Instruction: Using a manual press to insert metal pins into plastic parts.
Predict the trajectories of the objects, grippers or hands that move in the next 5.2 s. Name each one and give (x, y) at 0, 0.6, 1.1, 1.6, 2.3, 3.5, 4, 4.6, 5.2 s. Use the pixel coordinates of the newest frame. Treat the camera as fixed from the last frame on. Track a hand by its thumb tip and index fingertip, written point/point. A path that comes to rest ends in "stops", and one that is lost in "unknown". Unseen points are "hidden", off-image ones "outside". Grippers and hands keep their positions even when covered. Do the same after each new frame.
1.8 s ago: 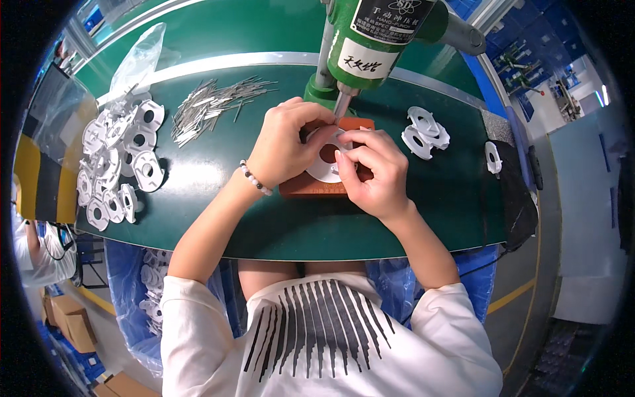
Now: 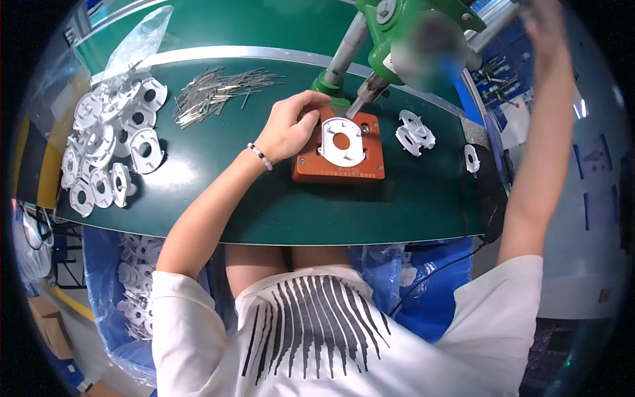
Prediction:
white plastic ring plate: (341, 142) (344, 141) (81, 98) (103, 80) hidden hidden hidden hidden hidden
white plastic ring plate: (409, 141) (409, 141) (401, 138) (413, 137) (380, 138) (338, 142) stops
thin metal pin: hidden hidden hidden hidden hidden hidden hidden (259, 102) (320, 101)
left hand: (314, 112)/(326, 102) (338, 143)/(342, 115) (85, 92)/(74, 90) (108, 65)/(93, 57) (328, 137)/(340, 120) (307, 141)/(329, 133) (243, 101)/(234, 96) (258, 94)/(262, 92) (319, 101)/(326, 96)
right hand: outside (412, 103)/(408, 114) (384, 153)/(402, 124) (404, 144)/(414, 135) (386, 116)/(384, 111) (349, 166)/(348, 160) (365, 161)/(364, 155) (360, 160)/(360, 151) (345, 165)/(348, 148)

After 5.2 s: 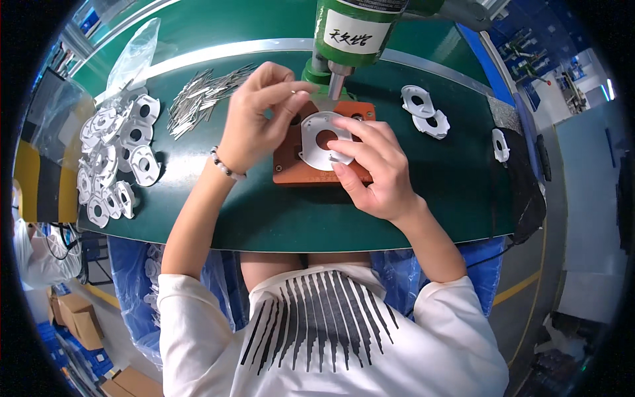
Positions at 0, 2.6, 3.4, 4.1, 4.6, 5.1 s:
white plastic ring plate: (326, 140) (326, 140) (277, 106) (103, 131) hidden hidden
white plastic ring plate: (432, 122) (432, 122) (432, 122) (423, 120) (442, 116) (405, 134)
press lever with red knob: hidden hidden outside (392, 14) (392, 14) hidden
left hand: (300, 92)/(309, 85) (322, 120)/(331, 103) (270, 102)/(260, 75) (113, 133)/(105, 117) (248, 91)/(256, 71) (257, 106)/(275, 92)
right hand: (336, 164)/(338, 145) (470, 10)/(460, 5) (420, 111)/(419, 107) (416, 129)/(429, 113) (448, 120)/(444, 105) (396, 103)/(394, 115)

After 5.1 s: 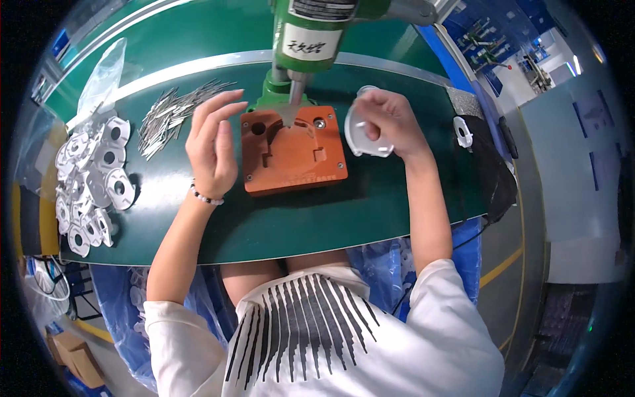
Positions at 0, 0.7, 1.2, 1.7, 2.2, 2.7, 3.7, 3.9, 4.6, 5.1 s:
white plastic ring plate: (368, 132) (311, 158) (313, 140) (288, 147) stops
left hand: (225, 120)/(241, 104) (289, 175)/(290, 156) (285, 189)/(273, 171) (187, 308)/(173, 305) (183, 309)/(177, 313) (177, 261)/(160, 253) (132, 263)/(127, 263) (143, 306)/(137, 312) (174, 322)/(162, 325) (123, 325)/(113, 339)
right hand: (356, 103)/(356, 115) (334, 172)/(334, 145) (330, 162)/(321, 118) (364, 141)/(350, 107) (368, 141)/(353, 107) (368, 149)/(358, 111) (383, 140)/(377, 106) (386, 132)/(377, 101) (384, 127)/(372, 98) (337, 158)/(340, 120)

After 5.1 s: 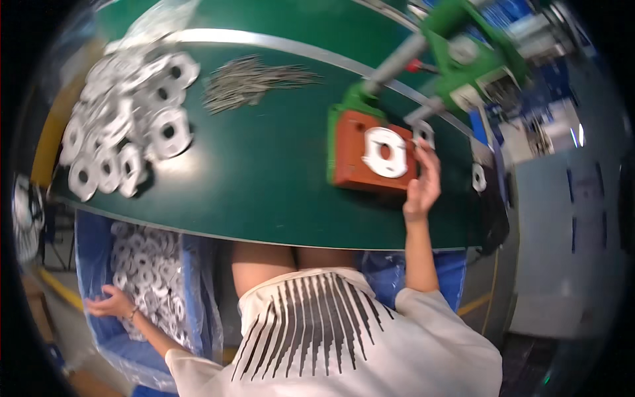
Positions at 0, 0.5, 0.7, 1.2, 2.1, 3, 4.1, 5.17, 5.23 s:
thin metal pin: hidden hidden hidden hidden (274, 75) (389, 134) (393, 135) stops
left hand: (103, 285)/(89, 298) (382, 130)/(390, 117) (380, 140)/(390, 135) (353, 110)/(357, 96) (274, 76)/(271, 73) (389, 129)/(387, 124) (389, 132)/(391, 124) stops
right hand: (412, 179)/(416, 149) (389, 199)/(408, 163) (381, 192)/(394, 153) (428, 185)/(410, 152) (442, 169)/(421, 157) (394, 168)/(398, 135) (394, 165)/(389, 146) stops

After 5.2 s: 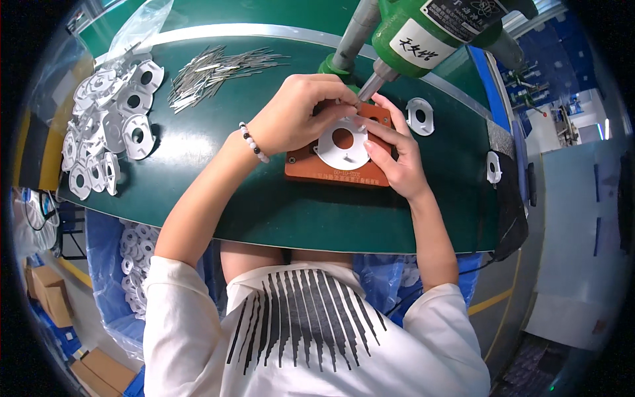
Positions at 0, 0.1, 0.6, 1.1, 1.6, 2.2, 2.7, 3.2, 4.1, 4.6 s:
white plastic ring plate: (342, 140) (342, 140) (342, 140) (342, 140) (342, 140) (344, 141) (156, 65) (92, 96) hidden hidden
white plastic ring plate: (420, 116) (420, 116) (420, 116) (420, 116) (420, 116) (420, 116) (426, 121) (420, 118) (345, 139) (352, 140)
press lever with red knob: hidden hidden hidden (576, 73) (575, 150) hidden hidden (416, 29) hidden hidden
left hand: (347, 110)/(349, 101) (346, 112)/(350, 101) (322, 103)/(341, 99) (321, 98)/(340, 96) (314, 100)/(339, 102) (343, 134)/(346, 111) (144, 62)/(142, 42) (84, 85)/(80, 85) (332, 122)/(343, 116) (338, 121)/(347, 114)
right hand: (365, 147)/(356, 124) (366, 146)/(357, 124) outside unknown

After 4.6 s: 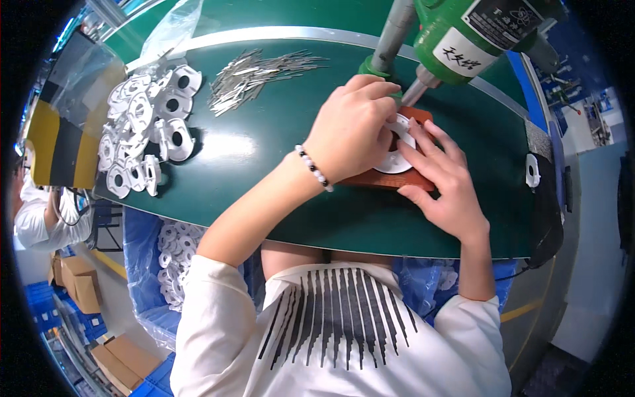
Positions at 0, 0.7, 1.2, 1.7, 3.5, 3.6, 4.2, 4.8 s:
thin metal pin: hidden hidden hidden (263, 64) (385, 111) stops
left hand: (378, 124)/(387, 117) (348, 76)/(347, 63) (250, 83)/(241, 81) (262, 60)/(263, 61) (380, 105)/(381, 97) (380, 105)/(380, 97) (382, 108)/(381, 101) (379, 113)/(385, 102)
right hand: (401, 193)/(402, 149) (462, 122)/(447, 116) (441, 120)/(426, 125) (443, 119)/(427, 125) (389, 164)/(395, 128) stops

